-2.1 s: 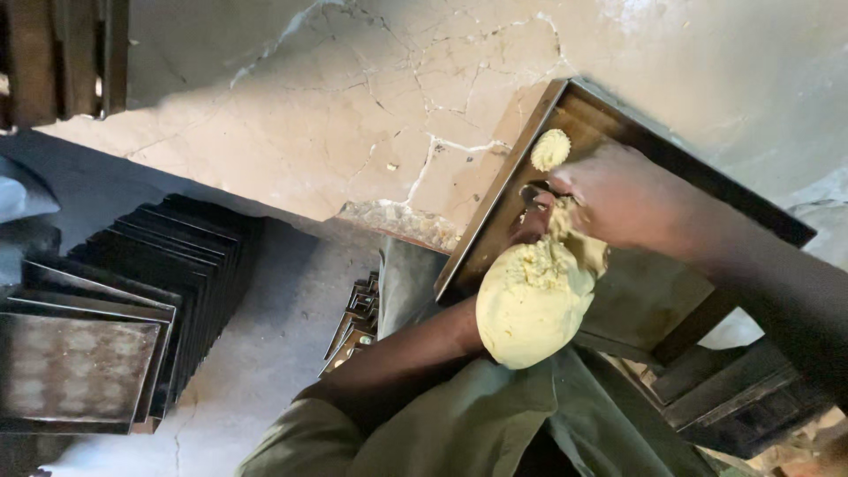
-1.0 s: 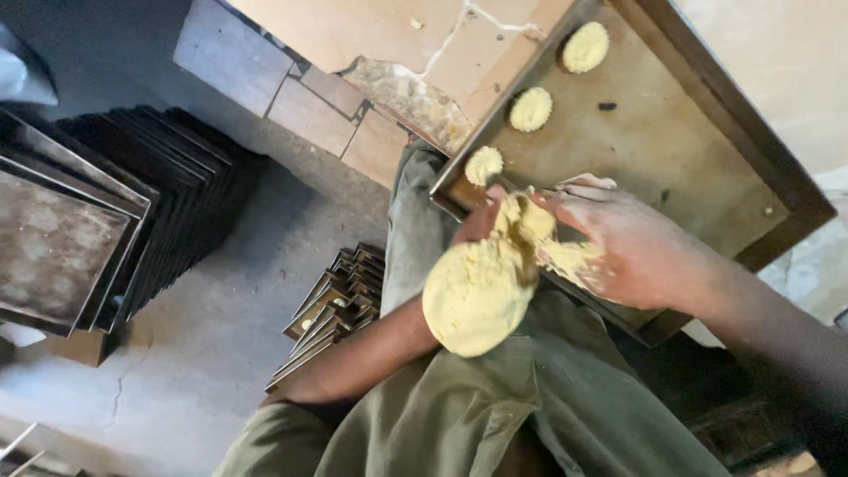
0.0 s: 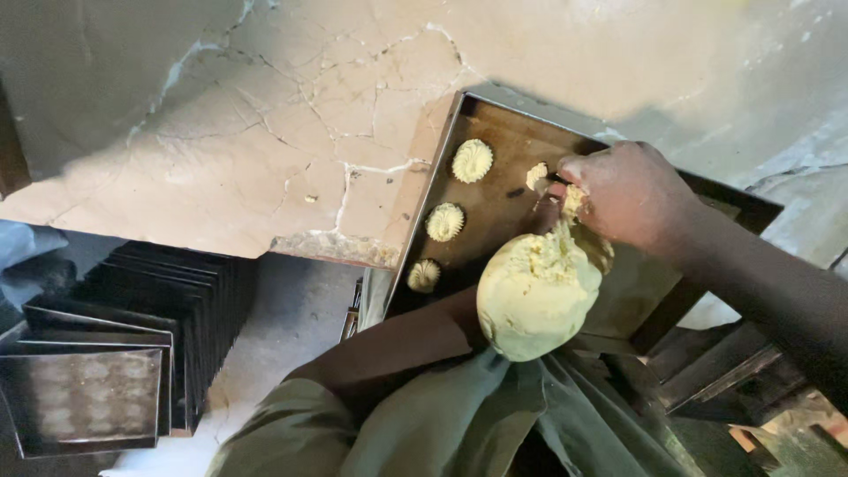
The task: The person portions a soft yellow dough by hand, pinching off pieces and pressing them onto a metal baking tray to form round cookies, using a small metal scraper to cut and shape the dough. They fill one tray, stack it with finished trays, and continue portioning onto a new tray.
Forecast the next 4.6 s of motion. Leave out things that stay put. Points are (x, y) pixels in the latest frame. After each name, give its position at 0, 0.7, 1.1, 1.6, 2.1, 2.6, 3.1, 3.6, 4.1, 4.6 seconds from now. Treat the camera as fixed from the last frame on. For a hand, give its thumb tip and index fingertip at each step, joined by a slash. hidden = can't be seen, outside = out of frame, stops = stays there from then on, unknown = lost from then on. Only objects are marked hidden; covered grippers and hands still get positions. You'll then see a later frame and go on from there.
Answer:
right hand: (572, 200)/(580, 184) (530, 235)/(541, 228) (510, 275)/(518, 263) (529, 352)/(513, 298) (602, 270)/(594, 240) (608, 213)/(613, 206) (591, 258)/(588, 246) (574, 305)/(562, 277) (581, 331)/(555, 294) (633, 342)/(655, 293)

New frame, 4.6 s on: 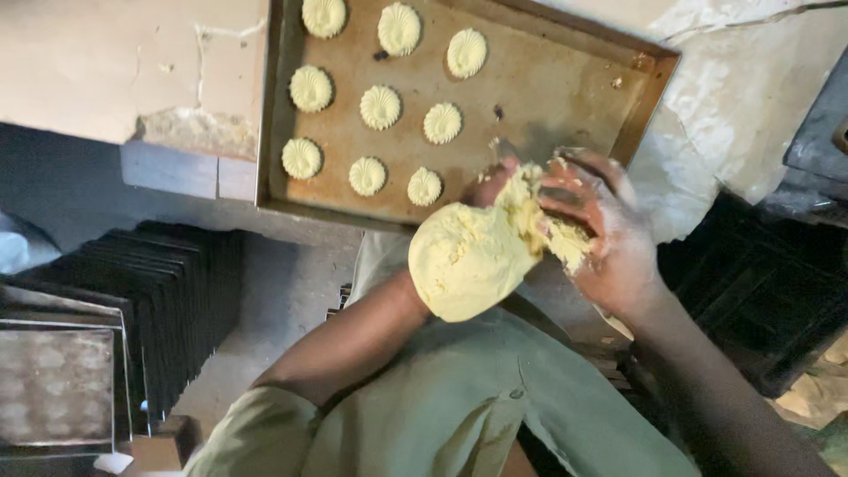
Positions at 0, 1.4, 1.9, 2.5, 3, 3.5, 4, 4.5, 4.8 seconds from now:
lump of yellow dough: hidden hidden hidden hidden hidden (591, 218) (573, 261) (560, 285) (551, 300)
small metal shaping nozzle: hidden hidden hidden hidden hidden (594, 120) (586, 162) (556, 187) (556, 213)
right hand: (548, 232)/(561, 169) (541, 166)/(535, 162) (532, 244)/(530, 215) (536, 258)/(517, 207) (593, 237)/(610, 162) (641, 148)/(637, 134) (611, 203)/(612, 175) (581, 192)/(585, 187) (589, 231)/(588, 217)

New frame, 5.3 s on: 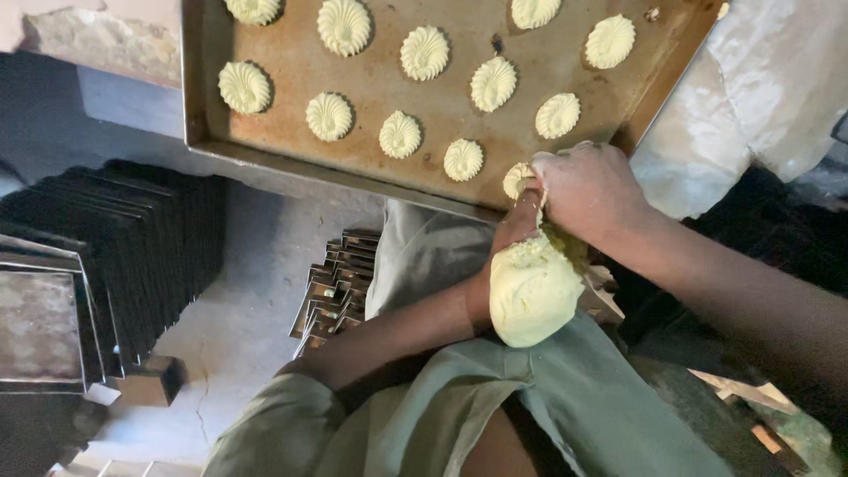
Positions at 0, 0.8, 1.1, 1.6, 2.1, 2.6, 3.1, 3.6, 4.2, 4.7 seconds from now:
lump of yellow dough: (534, 291) (526, 276) (472, 272) (355, 169) (607, 77) (427, 196) (487, 242) (500, 238) (312, 164) (287, 148)
small metal shaping nozzle: (529, 186) (596, 166) (596, 193) (449, 2) hidden (541, 126) (603, 172) (614, 154) (437, 130) (420, 180)
metal baking tray: (437, 60) (437, 60) (437, 60) (437, 60) (437, 60) (437, 60) (437, 60) (437, 60) (455, 41) (433, 297)
left hand: (533, 196)/(560, 211) (608, 194)/(621, 202) (570, 185)/(601, 235) (436, 9)/(480, 61) unknown
right hand: (540, 191)/(553, 187) (587, 292)/(681, 193) (562, 235)/(682, 58) (494, 19)/outside outside (545, 234)/(644, 121) (640, 213)/(749, 116) (713, 121)/(714, 105) (595, 159)/(594, 182) (372, 408)/(382, 390)

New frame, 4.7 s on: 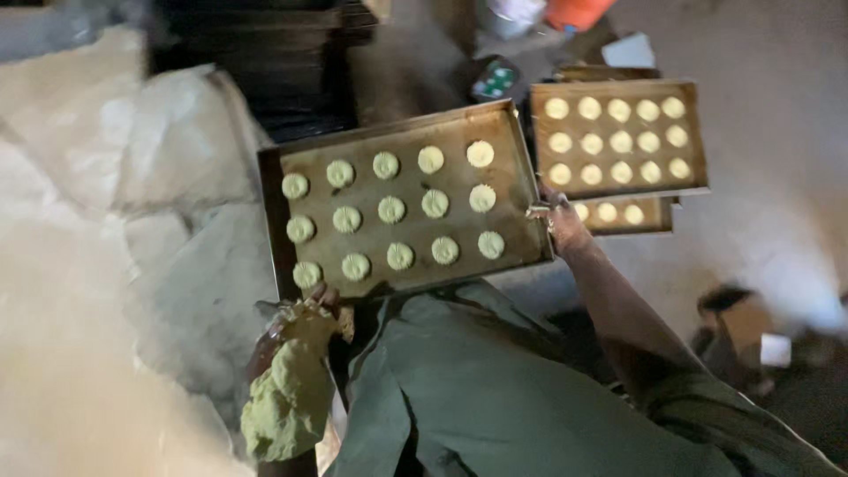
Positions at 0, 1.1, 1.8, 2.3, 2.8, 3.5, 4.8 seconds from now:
lump of yellow dough: (289, 395) (371, 270) outside outside outside (331, 475) (271, 398)
small metal shaping nozzle: (269, 311) hidden hidden outside outside (252, 473) (218, 434)
metal baking tray: (401, 205) (635, 106) hidden hidden hidden hidden hidden
metal baking tray: hidden hidden outside outside outside (158, 321) (191, 409)
left hand: (278, 294)/(311, 268) (333, 233)/(366, 210) outside outside outside outside/(257, 431) (212, 433)/(201, 413)
right hand: (540, 184)/(527, 181) (434, 155)/(433, 136) outside outside unknown

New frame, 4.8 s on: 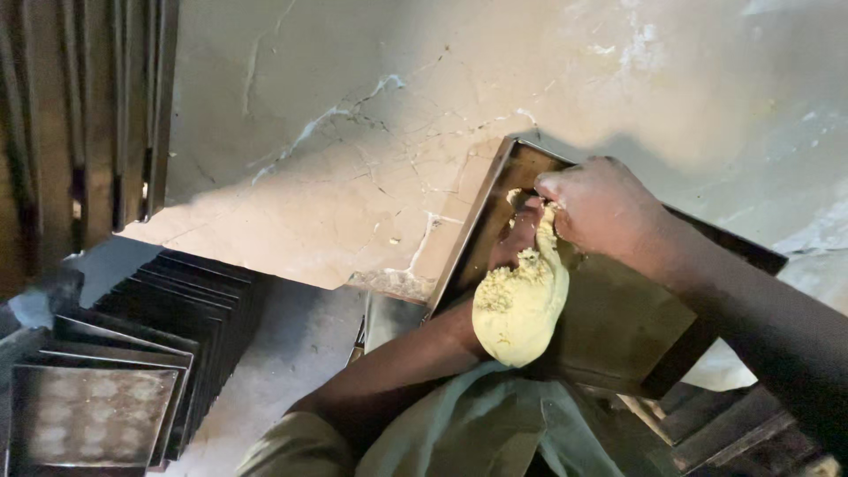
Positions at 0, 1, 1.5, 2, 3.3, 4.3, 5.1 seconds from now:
lump of yellow dough: (519, 305) (494, 389) (487, 393) (519, 378) (533, 367) (520, 408) (583, 368)
small metal shaping nozzle: (519, 200) (504, 285) (471, 295) (548, 270) (539, 272) hidden (603, 306)
left hand: (530, 204)/(555, 212) (504, 287)/(534, 299) (479, 306)/(508, 307) (551, 291)/(585, 306) (563, 327)/(581, 345) (529, 337)/(549, 333) (590, 314)/(616, 332)
right hand: (557, 213)/(559, 202) (540, 303)/(524, 289) (480, 297)/(487, 294) (587, 361)/(606, 313) (575, 285)/(566, 276) (523, 316)/(534, 309) (619, 368)/(662, 303)

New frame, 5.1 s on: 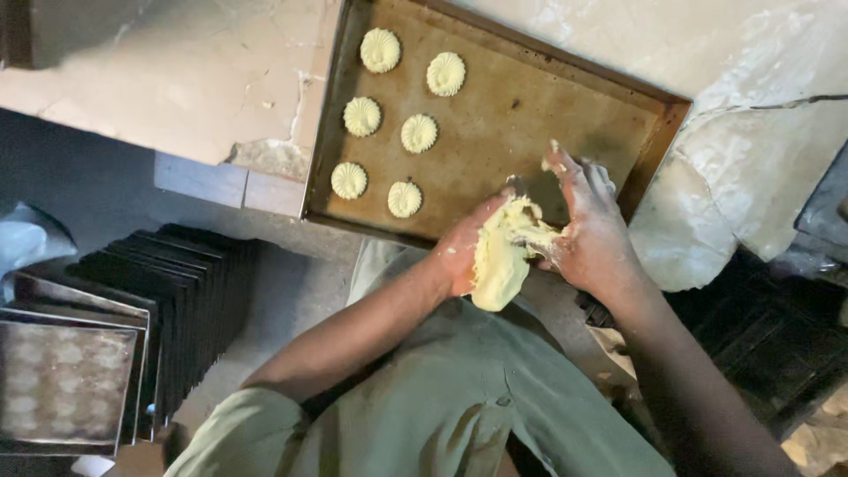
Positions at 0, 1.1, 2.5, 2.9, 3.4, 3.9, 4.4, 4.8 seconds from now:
lump of yellow dough: (502, 254) (532, 222) (529, 280) (546, 244) (589, 207) (548, 261) (519, 276) (516, 292)
small metal shaping nozzle: (514, 184) (503, 151) (506, 202) (545, 185) (565, 139) (533, 184) (504, 224) (511, 243)
left hand: (501, 194)/(532, 212) (514, 151)/(536, 173) (510, 214)/(537, 220) (553, 192)/(562, 200) (564, 137)/(589, 156) (533, 195)/(552, 207) (509, 224)/(529, 236) (496, 241)/(522, 252)
right hand: (527, 237)/(558, 156) (533, 200)/(536, 177) (527, 295)/(524, 223) (573, 223)/(569, 199) (573, 156)/(585, 148) (554, 215)/(553, 204) (521, 230)/(534, 229) (540, 278)/(537, 259)

